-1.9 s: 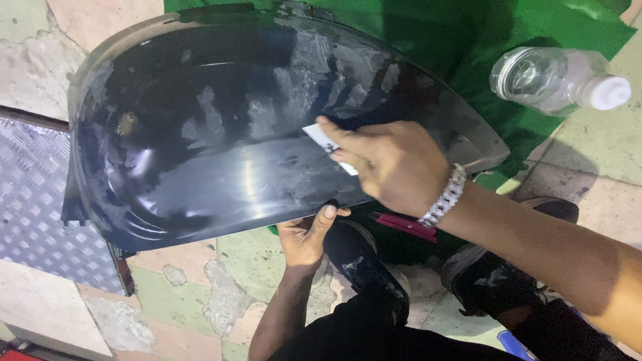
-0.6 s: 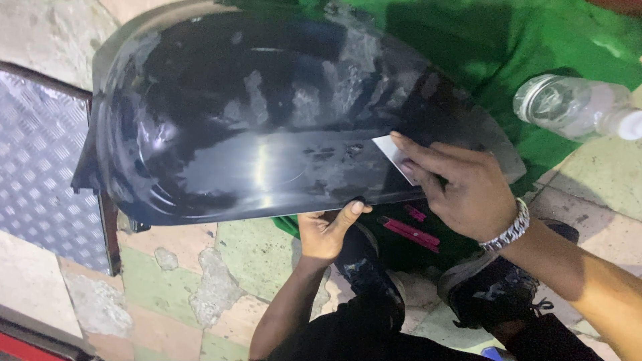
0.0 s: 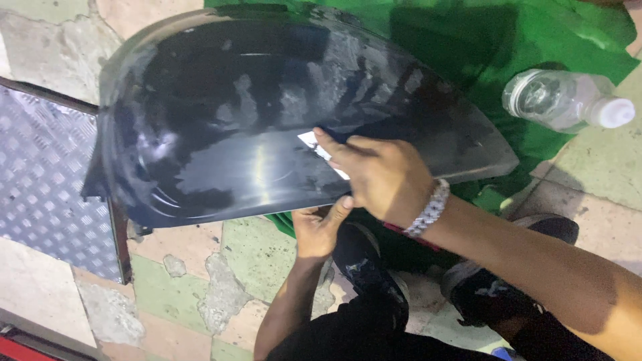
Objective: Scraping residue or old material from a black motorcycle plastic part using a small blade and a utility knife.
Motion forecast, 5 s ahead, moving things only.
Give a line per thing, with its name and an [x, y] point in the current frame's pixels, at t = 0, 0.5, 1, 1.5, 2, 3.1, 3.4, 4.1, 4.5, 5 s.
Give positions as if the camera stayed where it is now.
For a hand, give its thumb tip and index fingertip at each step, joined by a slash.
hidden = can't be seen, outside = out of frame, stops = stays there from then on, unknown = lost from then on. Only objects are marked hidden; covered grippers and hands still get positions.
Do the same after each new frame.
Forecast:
small silver cutter blade: [319, 149] [343, 143] [346, 143] [323, 146] [339, 154] [312, 147] [309, 148] [380, 164] [455, 137] [380, 152]
left hand: [350, 197]/[336, 175] [356, 199]/[354, 196] [355, 196]/[355, 196] [355, 197]/[355, 196] [356, 198]/[353, 193] [353, 196]/[347, 183] [352, 195]/[345, 183] [326, 270]/[325, 246] [394, 319]/[411, 277] [372, 242]/[347, 228]
right hand: [356, 182]/[317, 129] [365, 158]/[344, 123] [375, 156]/[348, 125] [362, 169]/[320, 128] [361, 179]/[338, 138] [333, 177]/[313, 138] [332, 178]/[307, 145] [396, 186]/[395, 141] [457, 162]/[467, 143] [405, 205]/[408, 204]

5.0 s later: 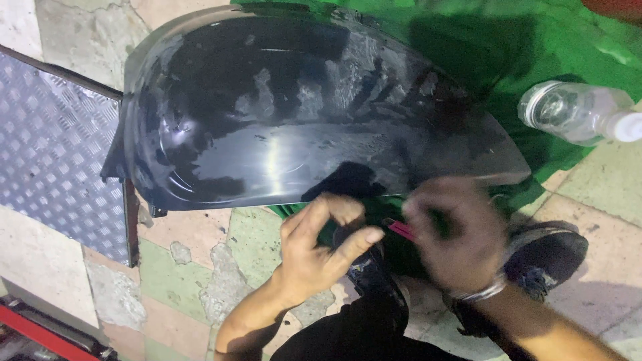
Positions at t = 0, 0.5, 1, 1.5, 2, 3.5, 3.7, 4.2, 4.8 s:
small silver cutter blade: [393, 150] [309, 160] [335, 144] [338, 154] [341, 144] [341, 143] [344, 160] [346, 153] [347, 140]
black motorcycle plastic panel: [302, 110] [302, 110] [311, 121] [317, 126] [319, 122] [320, 122] [322, 120] [324, 117] [326, 116]
left hand: [379, 235]/[355, 221] [317, 189]/[291, 155] [323, 156]/[324, 140] [323, 166]/[331, 156] [326, 158]/[333, 143] [324, 156]/[338, 150] [324, 162]/[338, 162] [328, 157]/[344, 155] [332, 147]/[342, 144]
right hand: [414, 204]/[417, 203] [332, 232]/[335, 225] [367, 195]/[355, 217] [367, 196]/[363, 217] [366, 190]/[361, 217] [362, 197]/[350, 196] [363, 197]/[351, 195] [364, 194]/[352, 198] [362, 193]/[351, 192]

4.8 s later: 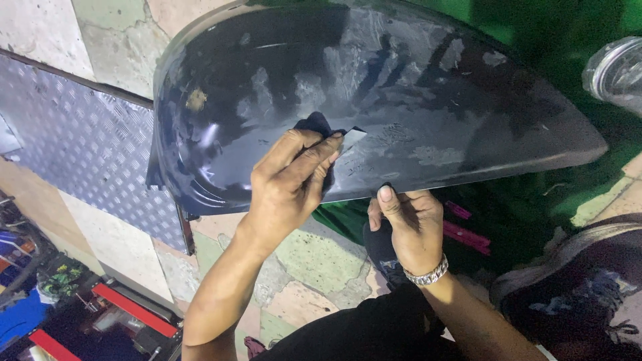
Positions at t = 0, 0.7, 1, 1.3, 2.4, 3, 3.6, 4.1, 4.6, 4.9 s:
small silver cutter blade: [349, 140] [376, 139] [377, 158] [380, 128] [389, 135] [390, 143] [396, 133] [390, 143] [381, 169] [385, 201]
left hand: [333, 150]/[344, 145] [353, 151]/[370, 145] [358, 159]/[372, 159] [363, 137]/[377, 131] [366, 142]/[382, 138] [366, 150]/[382, 146] [371, 141]/[388, 137] [369, 147]/[385, 148] [356, 175]/[370, 177] [361, 211]/[372, 213]
right hand: [383, 190]/[372, 189] [383, 186]/[370, 189] [386, 186]/[374, 187] [381, 186]/[371, 180] [379, 188]/[371, 183] [380, 191]/[373, 187] [381, 189]/[374, 182] [379, 190]/[373, 182] [378, 188]/[369, 189] [371, 218]/[374, 207]

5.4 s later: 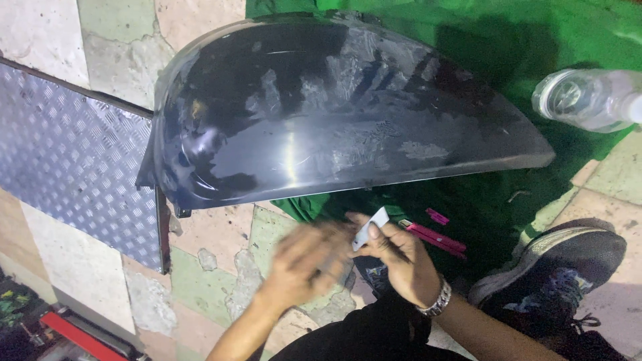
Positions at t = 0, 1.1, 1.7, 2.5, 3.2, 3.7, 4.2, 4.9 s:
small silver cutter blade: [370, 228] [448, 143] [382, 147] [390, 166] [372, 162] [385, 146] [445, 160] [439, 138]
black motorcycle plastic panel: [326, 112] [308, 114] [303, 115] [303, 113] [301, 114] [305, 113] [306, 108] [311, 111]
left hand: [347, 246]/[346, 227] [379, 190]/[380, 184] [371, 186]/[383, 192] [394, 185]/[382, 169] [399, 190]/[388, 174] [395, 192]/[394, 183] [420, 238]/[410, 188] [387, 183]/[397, 191]
right hand: [370, 231]/[348, 218] [460, 143]/[442, 127] [412, 149]/[381, 140] [440, 160]/[391, 157] [399, 173]/[375, 155] [407, 156]/[390, 133] [464, 166]/[451, 147] [456, 140]/[439, 120]

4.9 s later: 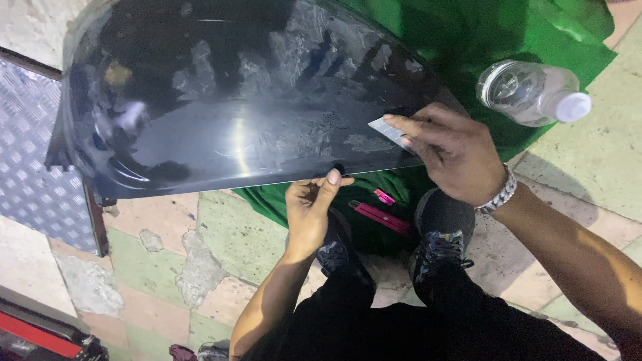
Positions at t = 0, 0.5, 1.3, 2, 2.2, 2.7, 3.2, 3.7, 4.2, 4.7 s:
small silver cutter blade: [389, 132] [380, 130] [369, 127] [375, 119] [379, 125] [377, 128] [330, 136] [342, 143] [360, 133] [370, 134]
left hand: [337, 174]/[347, 182] [343, 164]/[349, 175] [341, 166]/[340, 155] [341, 167]/[344, 179] [342, 166]/[345, 173] [342, 168]/[346, 168] [342, 169]/[339, 155] [344, 169]/[344, 163] [343, 169]/[344, 165] [344, 167]/[340, 189]
right hand: [405, 136]/[389, 114] [409, 136]/[377, 116] [407, 129]/[367, 115] [408, 124]/[374, 107] [411, 128]/[382, 112] [415, 131]/[377, 117] [373, 131]/[333, 123] [392, 139]/[351, 133] [398, 136]/[358, 126] [415, 132]/[373, 123]

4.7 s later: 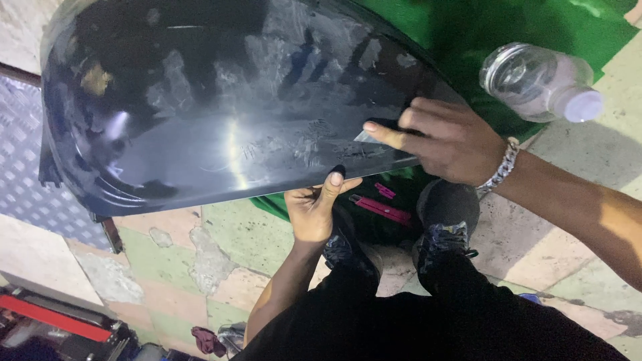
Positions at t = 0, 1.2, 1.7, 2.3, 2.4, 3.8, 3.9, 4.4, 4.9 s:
small silver cutter blade: [367, 138] [329, 150] [339, 164] [453, 144] [444, 142] [380, 116] [376, 115] [361, 105] [345, 113]
black motorcycle plastic panel: [246, 101] [248, 99] [251, 97] [259, 106] [259, 106] [261, 96] stops
left hand: [342, 173]/[338, 195] [341, 173]/[344, 189] [357, 197]/[357, 179] [433, 219]/[442, 197] [433, 249]/[446, 224] [353, 178]/[357, 195] [352, 177]/[353, 197] [348, 175]/[347, 193] [346, 178]/[348, 180]
right hand: [415, 134]/[369, 129] [373, 151]/[335, 151] [368, 174]/[344, 169] [463, 168]/[457, 138] [461, 163]/[452, 136] [395, 127]/[386, 107] [395, 127]/[385, 106] [378, 120]/[369, 94] [367, 130]/[346, 109]

